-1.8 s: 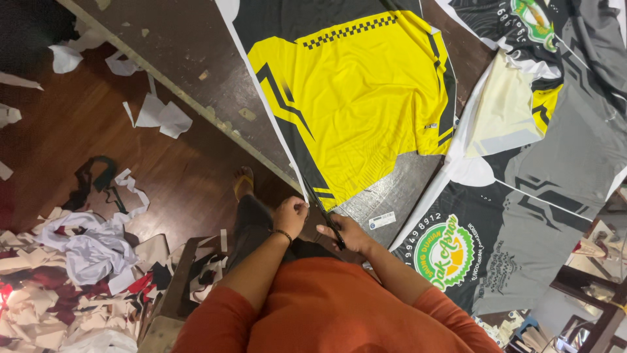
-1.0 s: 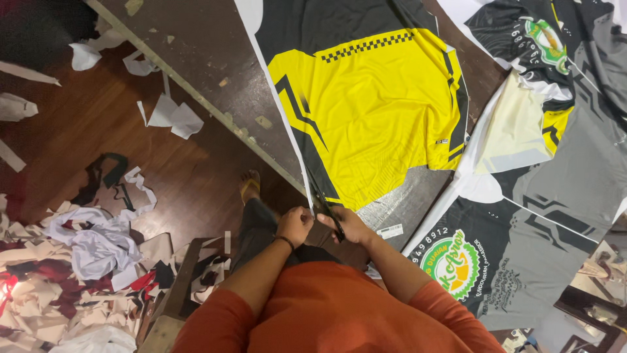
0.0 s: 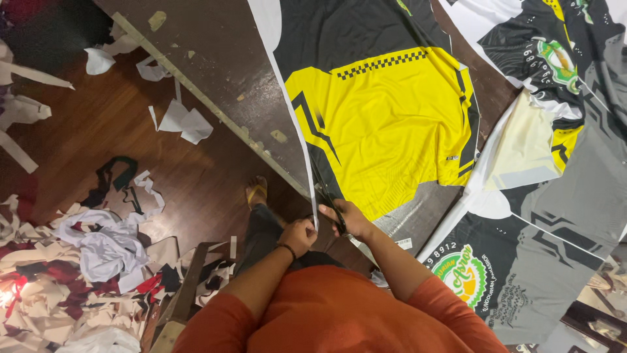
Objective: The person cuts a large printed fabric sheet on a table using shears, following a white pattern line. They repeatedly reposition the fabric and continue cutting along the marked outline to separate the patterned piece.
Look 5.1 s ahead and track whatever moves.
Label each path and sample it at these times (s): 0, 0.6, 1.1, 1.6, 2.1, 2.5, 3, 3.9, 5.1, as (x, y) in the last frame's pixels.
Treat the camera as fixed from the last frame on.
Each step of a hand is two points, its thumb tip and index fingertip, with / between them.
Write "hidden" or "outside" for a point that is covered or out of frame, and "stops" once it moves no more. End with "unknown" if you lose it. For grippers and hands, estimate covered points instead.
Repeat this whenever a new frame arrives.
black fabric shears: (326, 199) (396, 204) (379, 260) (367, 239) (361, 233) (358, 228) (353, 217) (343, 203) (328, 173)
yellow and black printed jersey panel: (378, 78) (384, 88) (387, 117) (386, 113) stops
left hand: (317, 234)/(313, 230) (316, 242)/(315, 236) (333, 234)/(326, 221) (334, 215)/(330, 215) (336, 220)/(333, 217) (335, 221)/(332, 219) (335, 225)/(331, 223) (335, 226)/(331, 224) (332, 219)/(328, 224)
right hand: (318, 209)/(330, 219) (388, 224)/(402, 215) (379, 281)/(387, 284) (361, 252)/(372, 257) (356, 246)/(365, 251) (351, 240)/(361, 246) (347, 233)/(358, 239) (334, 215)/(347, 221) (317, 180)/(332, 189)

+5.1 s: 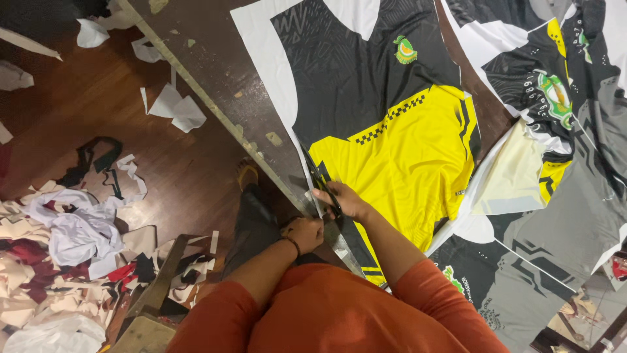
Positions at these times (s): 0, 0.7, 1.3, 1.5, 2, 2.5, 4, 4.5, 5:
black fabric shears: (322, 184) (335, 193) (342, 211) (286, 181) (261, 179) (262, 174) (287, 154) (290, 145) (291, 138)
left hand: (321, 229)/(316, 234) (282, 212)/(281, 207) (242, 103)/(252, 87) (270, 121)/(290, 107) (250, 124)/(273, 113) (241, 136)/(266, 130) (242, 143)/(259, 128) stops
right hand: (311, 191)/(325, 200) (327, 212)/(341, 210) (325, 218)/(337, 222) (263, 190)/(273, 204) (241, 180)/(245, 197) (243, 177)/(246, 193) (269, 162)/(279, 177) (275, 148)/(284, 165) (277, 147)/(288, 162)

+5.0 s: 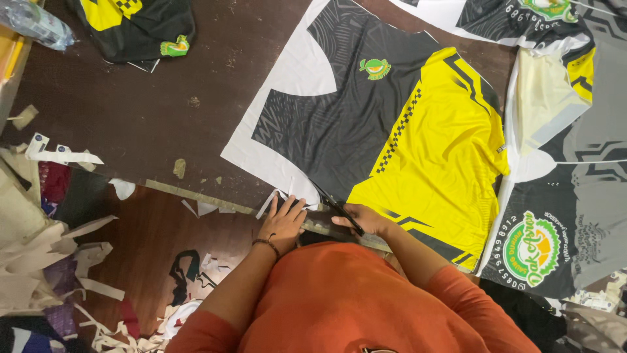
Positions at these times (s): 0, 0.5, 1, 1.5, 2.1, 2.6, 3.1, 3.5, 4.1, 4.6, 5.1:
black fabric shears: (336, 206) (332, 198) (324, 188) (312, 175) (298, 163) (286, 156) (392, 189) (411, 207) (261, 266) (261, 226) (257, 223)
yellow and black printed jersey panel: (396, 131) (396, 131) (396, 131) (396, 131) (396, 131) (396, 131) (396, 131) (405, 145) (410, 153) stops
left hand: (302, 231)/(304, 211) (302, 232)/(303, 213) (302, 232)/(303, 214) (302, 233)/(302, 215) (302, 233)/(301, 215) (303, 232)/(301, 215) (256, 165)/(255, 144) (250, 216)/(261, 198) (236, 199)/(255, 185) (231, 200)/(251, 187) (231, 202)/(250, 189)
right hand: (331, 222)/(344, 225) (329, 215)/(342, 215) (323, 203)/(338, 202) (311, 192)/(328, 191) (299, 181)/(317, 178) (288, 175)/(306, 170) (389, 215)/(397, 206) (392, 225)/(405, 229) (248, 281)/(256, 276) (244, 236)/(251, 246) (240, 230)/(248, 243)

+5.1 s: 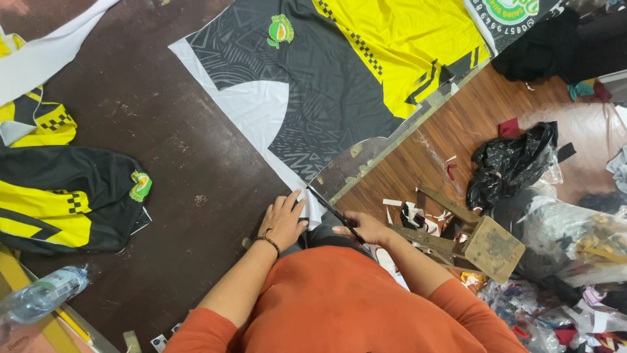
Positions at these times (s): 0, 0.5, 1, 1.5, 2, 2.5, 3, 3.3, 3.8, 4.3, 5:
black fabric shears: (335, 213) (331, 208) (324, 201) (319, 196) (308, 187) (298, 178) (304, 148) (335, 170) (308, 237) (281, 235) (265, 234)
yellow and black printed jersey panel: (355, 41) (355, 41) (355, 41) (355, 41) (355, 41) (355, 41) (347, 39) (350, 53) (333, 62) stops
left hand: (305, 224)/(303, 201) (304, 223)/(302, 202) (303, 225)/(301, 204) (302, 226)/(301, 204) (301, 227)/(299, 207) (299, 220)/(296, 208) (266, 206)/(261, 202) (264, 233)/(273, 223) (243, 162)/(242, 136) (267, 204)/(275, 185) (266, 205)/(276, 193)
right hand: (333, 230)/(346, 230) (328, 225)/(342, 226) (320, 219)/(335, 218) (317, 213)/(330, 212) (305, 204)/(320, 205) (298, 196)/(316, 196) (326, 173)/(327, 158) (344, 196)/(351, 185) (297, 257)/(312, 266) (269, 251)/(274, 266) (251, 239)/(254, 252)

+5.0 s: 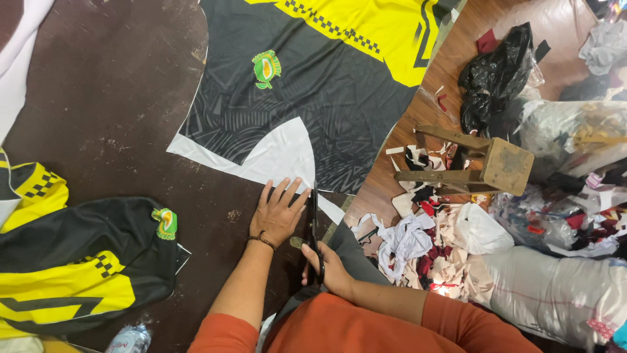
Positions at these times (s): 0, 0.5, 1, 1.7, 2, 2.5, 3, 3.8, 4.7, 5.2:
black fabric shears: (313, 235) (311, 238) (312, 235) (318, 223) (317, 211) (322, 202) (323, 194) (322, 175) (321, 164) (344, 131)
left hand: (302, 205)/(309, 190) (302, 206)/(309, 192) (302, 205)/(309, 192) (304, 207)/(309, 192) (304, 207)/(309, 192) (304, 207)/(309, 192) (304, 207)/(309, 192) (301, 207)/(308, 191) (300, 207)/(306, 191) (306, 168)/(299, 153)
right hand: (303, 245)/(308, 256) (299, 248)/(305, 259) (298, 244)/(303, 254) (303, 237)/(310, 252) (306, 228)/(313, 241) (312, 218)/(319, 229) (314, 211)/(323, 223) (316, 194)/(327, 204) (315, 184)/(329, 193) (357, 144)/(370, 142)

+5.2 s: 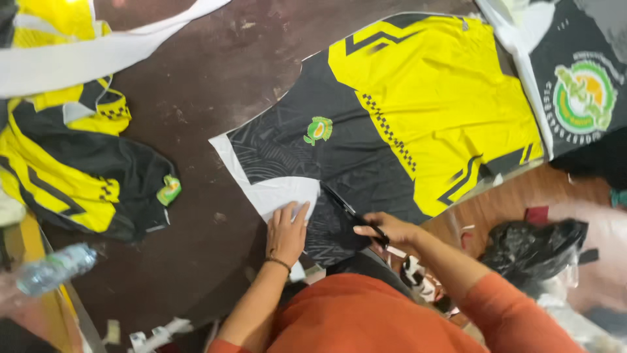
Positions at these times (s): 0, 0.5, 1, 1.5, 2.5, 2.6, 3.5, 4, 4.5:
black fabric shears: (352, 213) (360, 188) (356, 185) (346, 183) (332, 176) (327, 175) (303, 168) (290, 172) (290, 212)
left hand: (305, 220)/(307, 205) (316, 221)/(310, 203) (320, 219)/(311, 202) (320, 219)/(311, 203) (320, 220)/(311, 203) (320, 220)/(311, 203) (319, 221)/(309, 205) (317, 222)/(308, 208) (256, 205)/(243, 176)
right hand: (354, 230)/(366, 235) (369, 209)/(382, 201) (364, 205)/(377, 196) (356, 200)/(369, 191) (340, 194)/(353, 181) (337, 193)/(351, 179) (320, 183)/(330, 165) (309, 184)/(319, 166) (295, 231)/(308, 232)

